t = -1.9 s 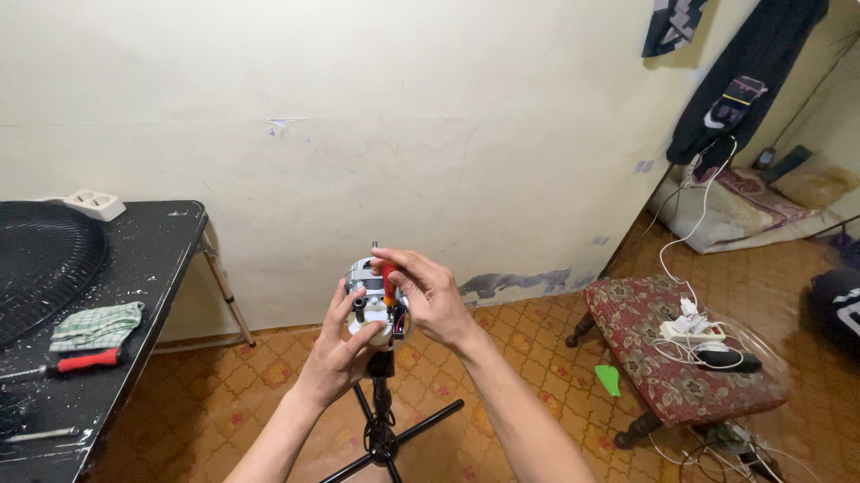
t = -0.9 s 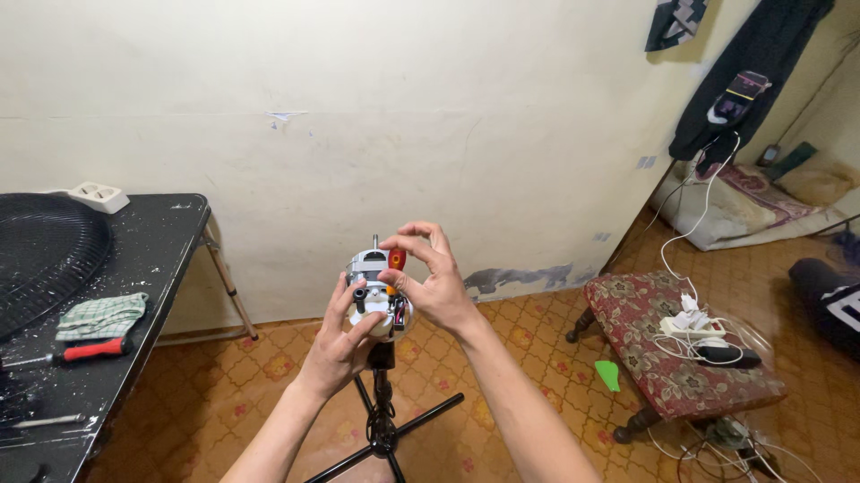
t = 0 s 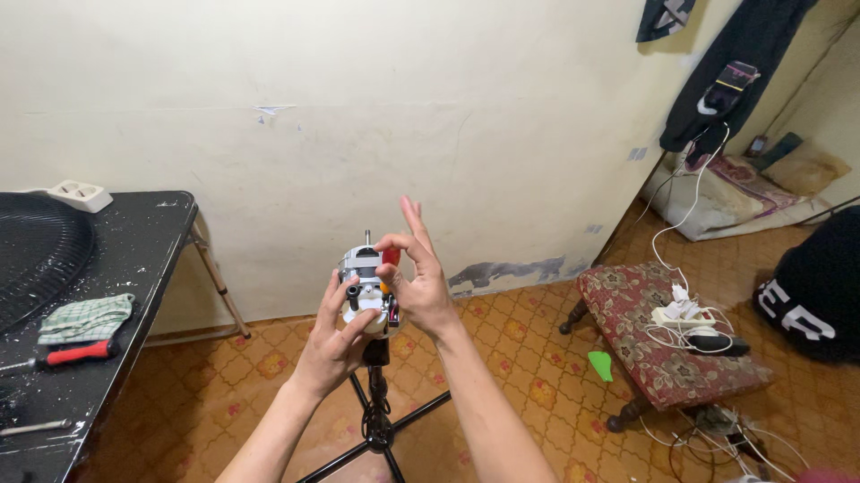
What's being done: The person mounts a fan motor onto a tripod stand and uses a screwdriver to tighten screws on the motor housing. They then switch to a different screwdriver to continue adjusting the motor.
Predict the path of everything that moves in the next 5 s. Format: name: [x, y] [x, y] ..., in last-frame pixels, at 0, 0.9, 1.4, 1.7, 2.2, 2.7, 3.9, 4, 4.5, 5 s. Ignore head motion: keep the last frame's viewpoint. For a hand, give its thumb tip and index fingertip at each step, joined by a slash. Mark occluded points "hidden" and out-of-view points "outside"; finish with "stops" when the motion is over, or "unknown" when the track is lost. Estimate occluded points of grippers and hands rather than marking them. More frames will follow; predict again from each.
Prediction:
red and yellow screwdriver: [390, 262] [388, 265] [383, 267] [389, 266] [383, 273] [373, 274] [379, 282] stops
left hand: [365, 333]/[377, 311] [369, 334]/[376, 308] [371, 336]/[375, 310] [371, 337]/[373, 308] [369, 336]/[373, 309] [360, 348]/[325, 335] [366, 337]/[370, 313] [366, 336]/[372, 314] [371, 323]/[375, 307] [372, 323]/[373, 306]
right hand: [376, 266]/[374, 245] [370, 277]/[374, 251] [380, 261]/[372, 233] [374, 273]/[379, 248] [377, 264]/[370, 247] [372, 271]/[368, 242] [378, 290]/[368, 260] [384, 283]/[373, 254] stops

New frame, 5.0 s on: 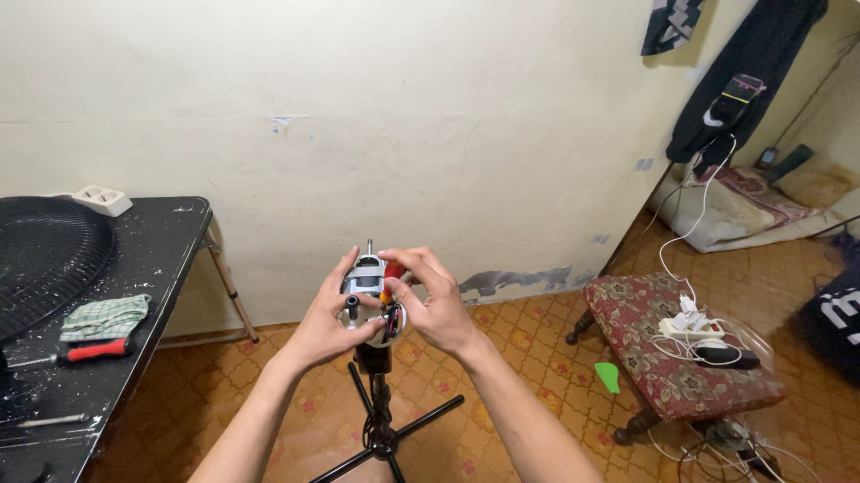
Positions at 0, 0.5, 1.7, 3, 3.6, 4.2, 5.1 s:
red and yellow screwdriver: [390, 279] [390, 280] [428, 272] [388, 304] [417, 291] [393, 367] [365, 351]
small silver screw: hidden hidden hidden hidden [338, 302] [321, 342] hidden
left hand: [378, 325]/[379, 308] [379, 325]/[378, 312] [377, 298]/[377, 288] [303, 268]/[366, 236] [271, 268]/[344, 225] [254, 299]/[332, 259] [268, 300]/[351, 263]
right hand: [391, 281]/[382, 253] [389, 285]/[384, 243] [421, 274]/[421, 240] [362, 306]/[363, 298] [395, 289]/[380, 289] [361, 375]/[346, 356] [339, 359]/[334, 341]

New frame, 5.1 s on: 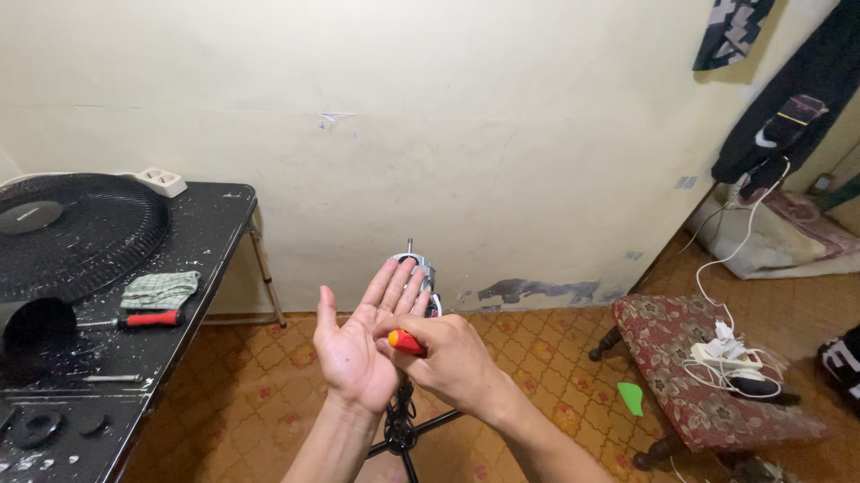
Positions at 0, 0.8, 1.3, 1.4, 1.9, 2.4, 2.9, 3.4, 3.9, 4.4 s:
red and yellow screwdriver: [408, 343] [319, 373] [272, 376] [272, 378] [275, 376] [291, 374] [348, 311] [432, 320] [498, 316] [478, 327]
left hand: [321, 286]/[399, 258] [285, 389]/[288, 388] [144, 410]/[150, 398] [99, 421]/[110, 409] outside/[71, 479] outside/[65, 476] [62, 445]/[53, 441] [398, 383]/[389, 374] [447, 361]/[426, 359] [437, 343]/[425, 311]
right hand: [383, 349]/[380, 331] [292, 388]/[280, 370] [241, 391]/[241, 381] [241, 393]/[240, 385] [243, 389]/[246, 382] [261, 388]/[264, 384] [338, 310]/[329, 325] [448, 308]/[427, 317] [510, 305]/[489, 311] [458, 324]/[453, 321]

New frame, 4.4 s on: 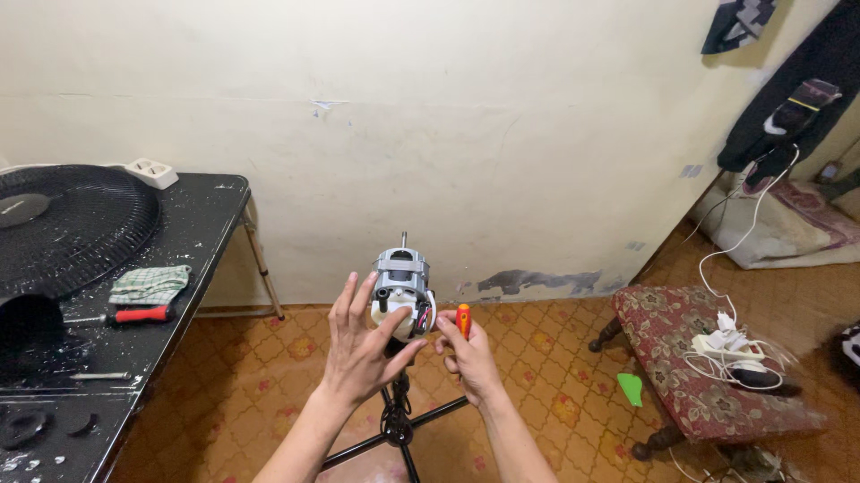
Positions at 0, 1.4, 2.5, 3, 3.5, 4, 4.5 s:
fan motor on black stand: [402, 287] [423, 291] [417, 291] [421, 289] [421, 288] [433, 292] [429, 289]
left hand: [419, 341]/[406, 308] [430, 342]/[433, 311] [426, 348]/[430, 319] [433, 346]/[437, 311] [427, 341]/[436, 309] [437, 348]/[447, 312] [434, 344]/[448, 307]
right hand: [444, 321]/[438, 317] [447, 321]/[452, 320] [436, 340]/[437, 332] [444, 339]/[441, 330] [440, 340]/[443, 330] [450, 326]/[447, 328] [456, 325]/[457, 320]

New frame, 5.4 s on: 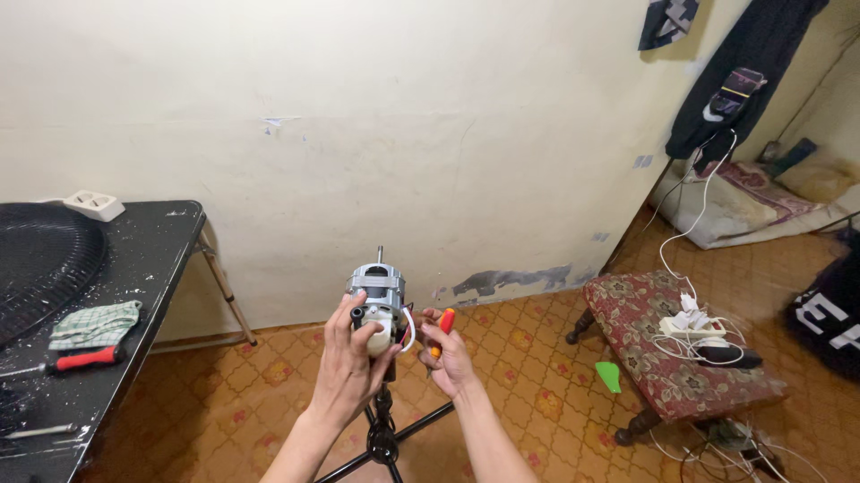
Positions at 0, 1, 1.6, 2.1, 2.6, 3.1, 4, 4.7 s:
red and yellow screwdriver: [442, 330] [433, 319] [418, 316] [409, 275] [408, 309] [435, 337] [402, 379] [393, 368]
fan motor on black stand: [378, 301] [374, 304] [369, 307] [361, 277] [355, 279] [355, 302] [355, 302] [362, 289]
left hand: [398, 348]/[380, 319] [377, 357]/[335, 315] [391, 359]/[387, 334] [389, 320]/[374, 296] [381, 324]/[363, 300] [364, 369]/[361, 361] [373, 367]/[378, 360] [375, 334]/[376, 270]
right hand: [428, 325]/[426, 314] [412, 327]/[411, 315] [382, 338]/[406, 290] [382, 282]/[384, 260] [383, 316]/[385, 305] [461, 313]/[433, 332] [404, 388]/[394, 379] [387, 377]/[388, 358]

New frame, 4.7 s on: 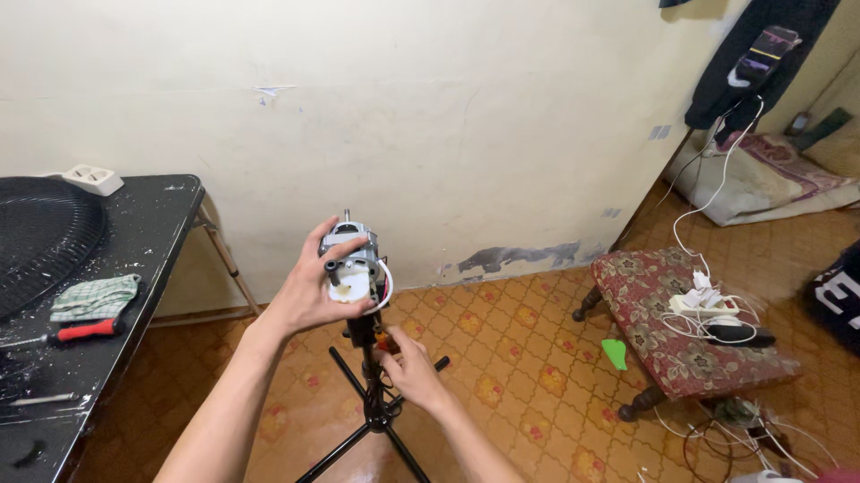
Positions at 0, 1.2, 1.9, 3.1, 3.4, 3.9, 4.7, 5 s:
red and yellow screwdriver: [386, 342] [373, 314] [369, 312] [374, 322] stops
fan motor on black stand: [349, 262] [341, 243] [343, 242] [345, 249] stops
left hand: [364, 308]/[363, 242] [350, 273]/[325, 264] [357, 275]/[335, 265] [346, 285]/[349, 285] [344, 285]/[346, 286] [349, 285]/[352, 291] stops
right hand: [380, 351]/[381, 332] [363, 320]/[370, 306] [363, 318]/[366, 304] [366, 327]/[371, 316] stops

